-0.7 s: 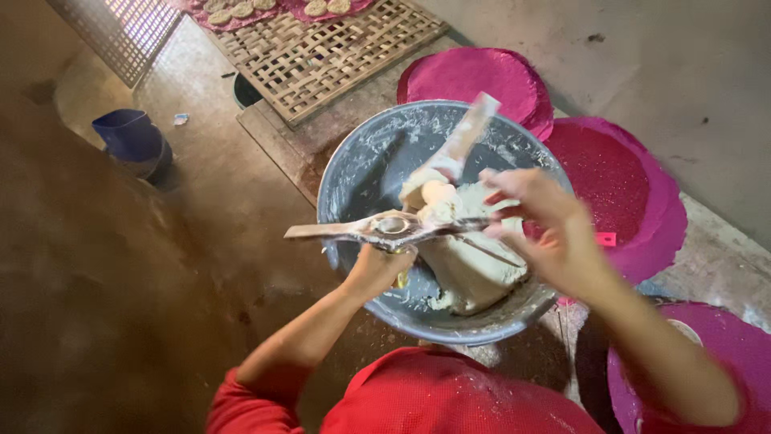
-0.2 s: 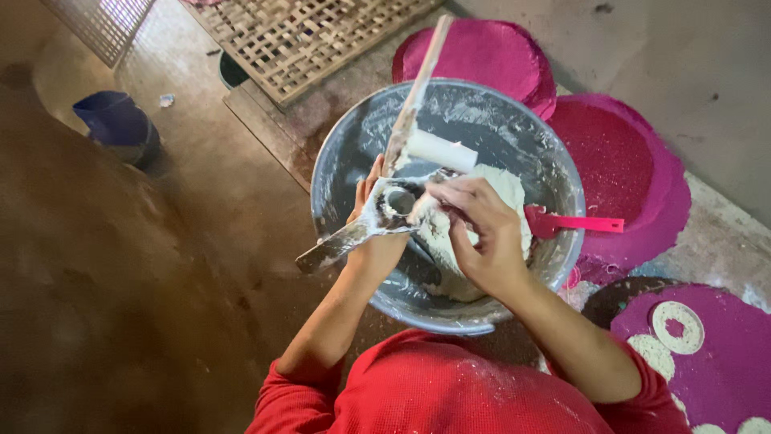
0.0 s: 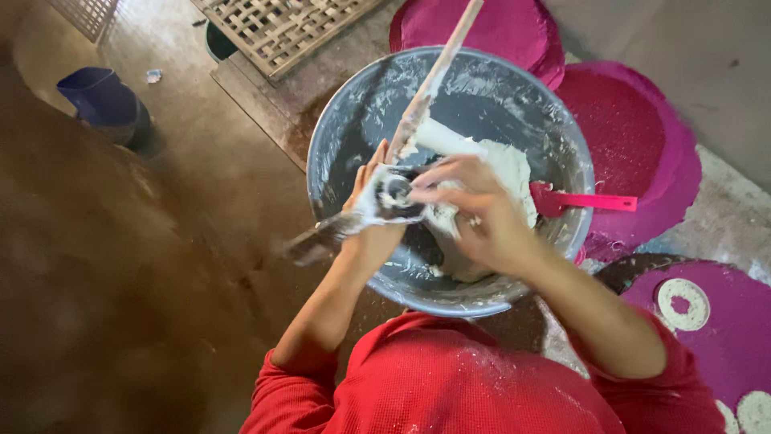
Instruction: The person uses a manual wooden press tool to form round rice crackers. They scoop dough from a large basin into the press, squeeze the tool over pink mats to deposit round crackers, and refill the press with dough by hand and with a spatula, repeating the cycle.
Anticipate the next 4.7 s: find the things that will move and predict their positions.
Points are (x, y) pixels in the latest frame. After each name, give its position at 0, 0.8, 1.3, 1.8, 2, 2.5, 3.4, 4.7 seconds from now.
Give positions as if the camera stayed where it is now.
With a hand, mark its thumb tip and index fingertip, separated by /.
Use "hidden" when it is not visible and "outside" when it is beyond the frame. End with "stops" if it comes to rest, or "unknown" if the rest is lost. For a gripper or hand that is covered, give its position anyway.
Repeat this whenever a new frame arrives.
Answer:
wooden dough press: (393, 193) (357, 200) (397, 166) (435, 179) (378, 177) (359, 232) (394, 206) (363, 209)
thin wooden spatula: (442, 175) (505, 153) (457, 168) (462, 155) (479, 178) (506, 160) (462, 167) hidden
left hand: (410, 196)/(392, 149) (365, 236)/(377, 221) (428, 198)/(426, 182) (462, 215)/(454, 166) (413, 205)/(387, 154) (390, 247)/(369, 188) (425, 218)/(394, 160) (386, 204)/(358, 173)
right hand: (465, 216)/(419, 198) (567, 197)/(551, 163) (486, 217)/(482, 175) (475, 202)/(473, 209) (497, 209)/(486, 189) (556, 197)/(529, 162) (514, 216)/(496, 186) (514, 281)/(520, 285)

